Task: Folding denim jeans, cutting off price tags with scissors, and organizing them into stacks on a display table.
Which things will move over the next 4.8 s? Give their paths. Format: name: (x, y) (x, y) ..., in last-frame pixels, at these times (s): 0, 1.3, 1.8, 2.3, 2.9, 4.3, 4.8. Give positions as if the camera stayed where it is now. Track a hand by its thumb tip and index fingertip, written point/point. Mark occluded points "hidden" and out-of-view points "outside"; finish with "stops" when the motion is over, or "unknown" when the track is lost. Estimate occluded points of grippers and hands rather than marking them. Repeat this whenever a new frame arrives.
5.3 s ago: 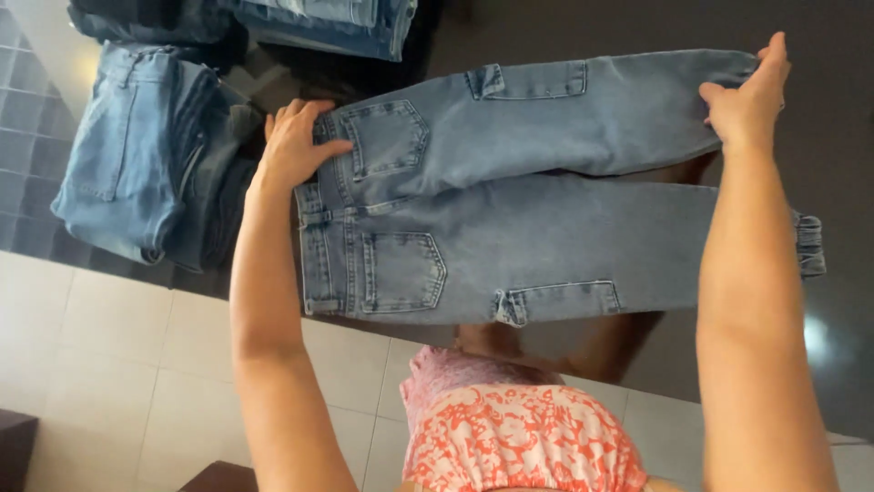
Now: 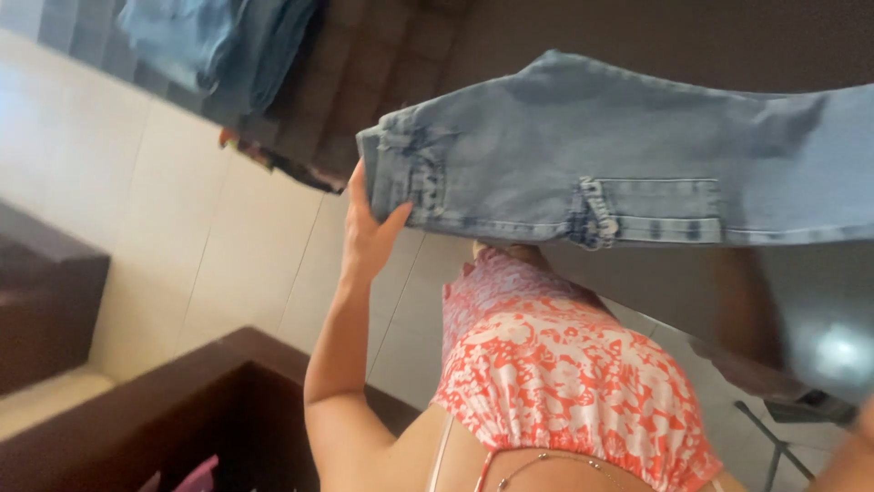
light-wash cargo jogger jeans: (601, 157) (756, 205) (738, 193) (575, 265) (343, 206) hidden outside
left hand: (410, 205)/(364, 154) (697, 172)/(706, 117) (687, 159)/(668, 101) (516, 277)/(498, 221) (299, 333)/(293, 308) outside outside
right hand: (775, 165)/(828, 103) (778, 224)/(813, 173) (854, 198)/outside (622, 296)/(612, 268) (440, 191)/(445, 153) unknown

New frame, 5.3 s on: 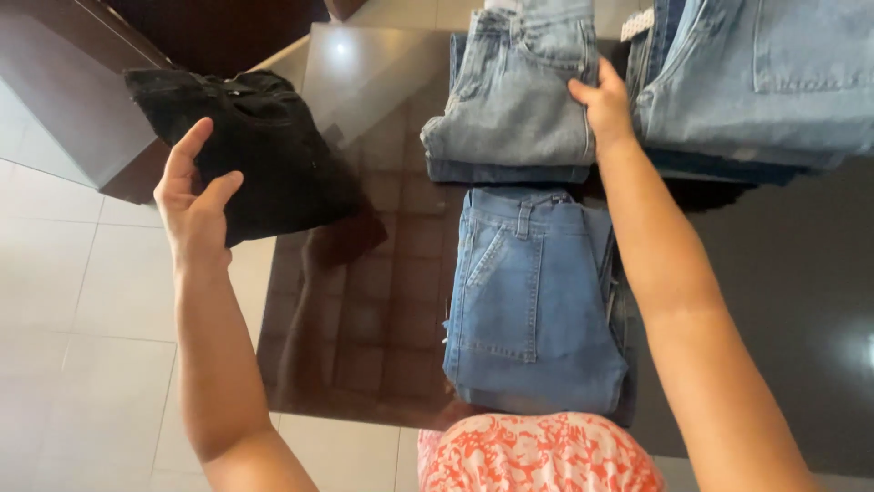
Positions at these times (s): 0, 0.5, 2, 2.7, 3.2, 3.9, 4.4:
light-wash cargo jogger jeans: (516, 93) (513, 138) (587, 133) (587, 133) (587, 133) hidden hidden
folded black jeans: (249, 150) (513, 33) (511, 95) (511, 95) (511, 95) hidden hidden
medium-blue patch-pocket jeans: (530, 301) (530, 301) (600, 326) (861, 357) (850, 336) (867, 337) (845, 330)
left hand: (239, 175)/(208, 119) (457, 35)/outside (594, 418)/(639, 398) (752, 390)/(762, 391) outside outside outside
right hand: (566, 80)/(575, 48) (569, 75)/(580, 54) (725, 376)/(649, 354) outside outside outside outside

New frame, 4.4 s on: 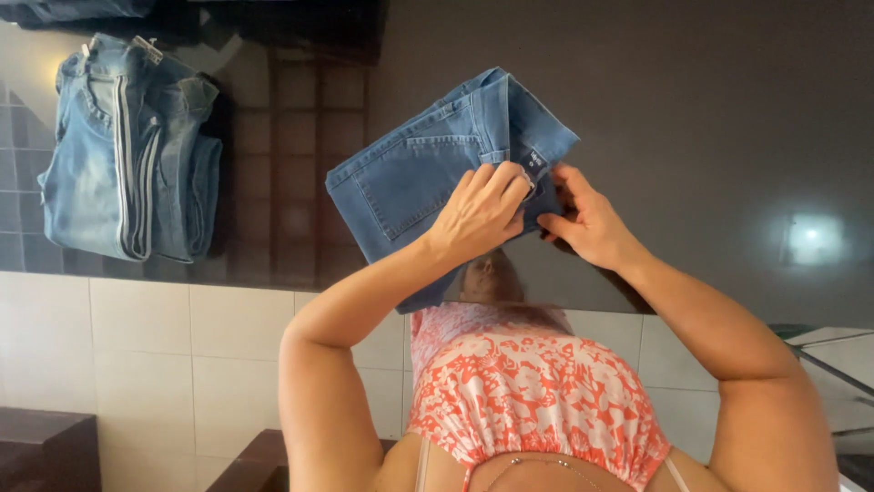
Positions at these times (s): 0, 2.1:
medium-blue patch-pocket jeans: (440, 178) (503, 168)
left hand: (520, 205)/(517, 195) (258, 192)/(235, 154)

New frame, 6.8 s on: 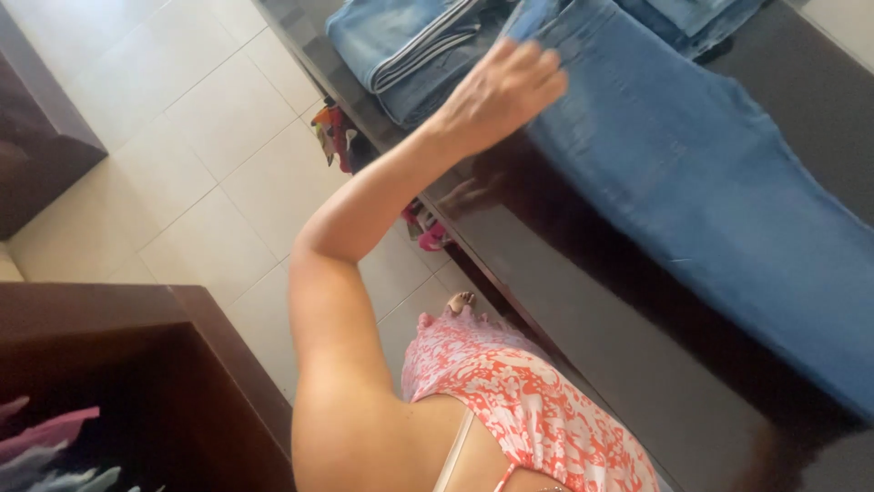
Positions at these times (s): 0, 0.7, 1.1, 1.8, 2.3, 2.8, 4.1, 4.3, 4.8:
medium-blue patch-pocket jeans: (710, 191) (702, 276) (702, 280) (703, 304) (740, 310) (686, 261) (731, 305) (715, 304) (686, 313)
left hand: (553, 80)/(546, 93) (501, 170)/(521, 166) (492, 170)/(509, 171) (491, 194)/(515, 173) (501, 193)/(536, 180) (498, 180)/(501, 146) (790, 358)/outside (710, 271)/(742, 238) (567, 358)/(659, 373)

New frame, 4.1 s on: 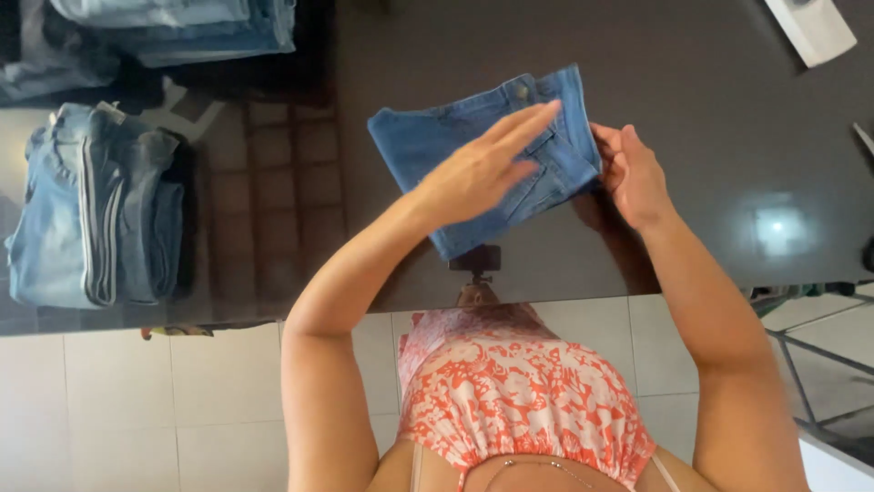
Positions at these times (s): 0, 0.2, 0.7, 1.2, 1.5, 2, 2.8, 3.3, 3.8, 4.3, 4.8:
medium-blue patch-pocket jeans: (485, 157) (488, 160) (484, 183) (490, 169) (489, 175) (506, 186) (489, 208) (474, 197) (360, 263) (436, 204) (431, 208)
left hand: (536, 164)/(557, 100) (458, 144)/(449, 98) (458, 299)/(507, 247) (481, 255)/(497, 218) (494, 283)/(514, 238) (511, 210)/(516, 192) (491, 148)/(510, 87) (435, 146)/(475, 134) (155, 324)/(154, 335) (242, 268)/(256, 248) (367, 252)/(345, 206)
right hand: (629, 125)/(580, 119) (569, 176)/(584, 120) (612, 159)/(608, 152) (581, 194)/(574, 180) (580, 164)/(597, 155) (552, 143)/(549, 145) (533, 175)/(527, 176) (487, 232)/(466, 211) (507, 206)/(491, 212) (501, 217)/(485, 188) (664, 118)/(686, 88)

